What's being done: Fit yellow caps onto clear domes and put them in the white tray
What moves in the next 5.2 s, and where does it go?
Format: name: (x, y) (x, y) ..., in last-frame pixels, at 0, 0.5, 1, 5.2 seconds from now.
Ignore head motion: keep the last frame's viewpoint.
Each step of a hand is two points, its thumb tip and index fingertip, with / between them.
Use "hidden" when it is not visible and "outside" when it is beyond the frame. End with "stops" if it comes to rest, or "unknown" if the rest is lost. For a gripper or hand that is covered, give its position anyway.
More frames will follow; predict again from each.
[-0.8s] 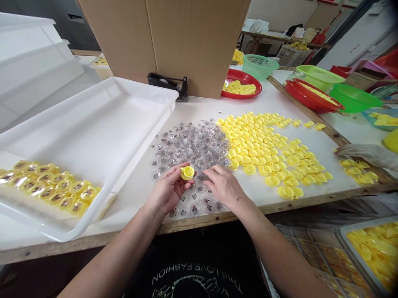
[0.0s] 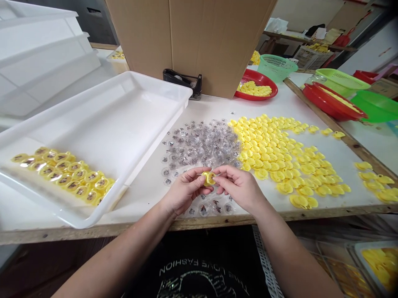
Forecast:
left hand: (208, 178)/(210, 170) (212, 184)/(212, 174) (215, 185)/(211, 175) (5, 133)/(26, 129)
right hand: (214, 179)/(212, 176) (214, 187)/(211, 176) (212, 187)/(209, 181) unknown

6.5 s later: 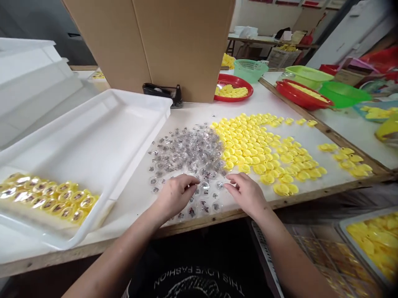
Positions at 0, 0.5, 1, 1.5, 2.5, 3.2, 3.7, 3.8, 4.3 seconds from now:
yellow plastic cap: (229, 166) (229, 166) (247, 175) (223, 184) (210, 197) (208, 193) (209, 192) (210, 191) (207, 194)
clear printed dome: hidden (227, 179) (271, 184) (238, 184) (214, 194) (212, 194) (212, 194) (213, 193) (207, 194)
left hand: (195, 187)/(201, 186) (216, 179)/(221, 178) (246, 175)/(247, 173) (229, 191)/(224, 181) (210, 194)/(211, 189) (208, 194)/(209, 185) (212, 197)/(210, 184) (212, 198)/(210, 184) (218, 202)/(212, 188)
right hand: (227, 184)/(226, 181) (233, 184)/(229, 185) (275, 185)/(270, 186) (242, 188)/(237, 184) (219, 197)/(216, 187) (216, 197)/(210, 189) (219, 196)/(211, 188) (219, 196)/(211, 189) (218, 198)/(208, 193)

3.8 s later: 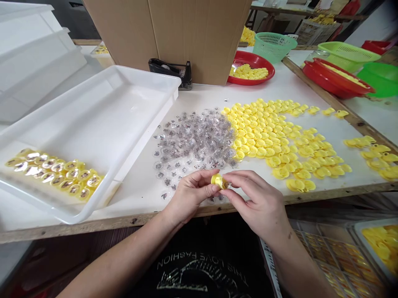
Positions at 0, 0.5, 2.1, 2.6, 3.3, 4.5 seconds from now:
yellow plastic cap: (239, 154) (239, 154) (239, 154) (239, 154) (245, 157) (216, 182)
clear printed dome: hidden hidden hidden (232, 187) (264, 174) (221, 184)
left hand: (221, 188)/(219, 173) (227, 193)/(220, 178) (112, 170)/(116, 170) (206, 148)/(203, 148) (242, 160)/(243, 153) (217, 191)/(218, 176)
right hand: (229, 187)/(220, 178) (227, 189)/(216, 182) (245, 181)/(243, 177) (230, 188)/(229, 189) (265, 173)/(261, 174) (224, 188)/(218, 180)

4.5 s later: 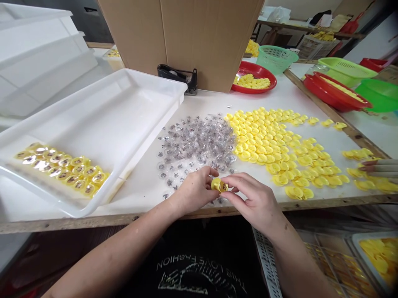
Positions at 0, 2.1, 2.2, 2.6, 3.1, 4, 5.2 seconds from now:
yellow plastic cap: (218, 185) (103, 169) (110, 169) stops
clear printed dome: (223, 186) (102, 168) (110, 168) stops
yellow plastic cap: hidden hidden hidden (247, 156) (253, 155) (227, 187) (222, 187)
clear printed dome: hidden hidden hidden (231, 194) (233, 193) (241, 185) (232, 185)
left hand: (218, 194)/(220, 179) (104, 165)/(109, 164) (106, 167)/(111, 166) (114, 140)/(115, 141) (246, 160)/(249, 153) (231, 194)/(232, 178) (220, 183)/(223, 177)

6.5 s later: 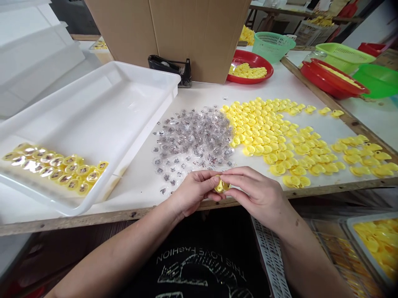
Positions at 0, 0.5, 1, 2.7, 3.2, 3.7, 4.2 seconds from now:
yellow plastic cap: (221, 186) (219, 190) (217, 189) (97, 160) hidden hidden hidden
clear printed dome: (224, 185) (222, 190) (219, 189) (97, 159) hidden hidden hidden
yellow plastic cap: hidden hidden hidden hidden (251, 150) (254, 150) (242, 161)
clear printed dome: hidden hidden hidden hidden (230, 185) (245, 176) (258, 177)
left hand: (225, 178)/(227, 179) (224, 177)/(226, 188) (220, 177)/(221, 191) (88, 160)/(100, 157) (133, 131)/(135, 126) (254, 155)/(251, 147) (243, 166)/(247, 160)
right hand: (231, 187)/(218, 180) (231, 191)/(216, 184) (228, 189)/(215, 186) (241, 179)/(242, 172) (229, 189)/(229, 184) (246, 176)/(243, 175) (260, 173)/(260, 171)

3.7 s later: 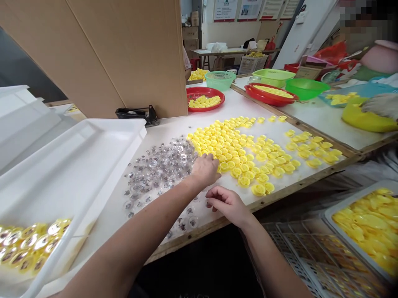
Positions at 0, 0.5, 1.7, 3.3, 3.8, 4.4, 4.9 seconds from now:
yellow plastic cap: (218, 169) (202, 185) (172, 210) (175, 207) (141, 197) (47, 222) hidden
clear printed dome: (208, 199) (217, 198) (177, 210) (176, 204) (142, 194) (48, 220) hidden
left hand: (219, 174)/(216, 167) (204, 190)/(207, 183) (177, 216)/(177, 204) (176, 212)/(177, 206) (138, 201)/(142, 192) (45, 224)/(60, 215) (80, 181)/(85, 176)
right hand: (209, 199)/(208, 198) (217, 194)/(218, 191) (179, 215)/(174, 207) (178, 212)/(180, 205) unknown

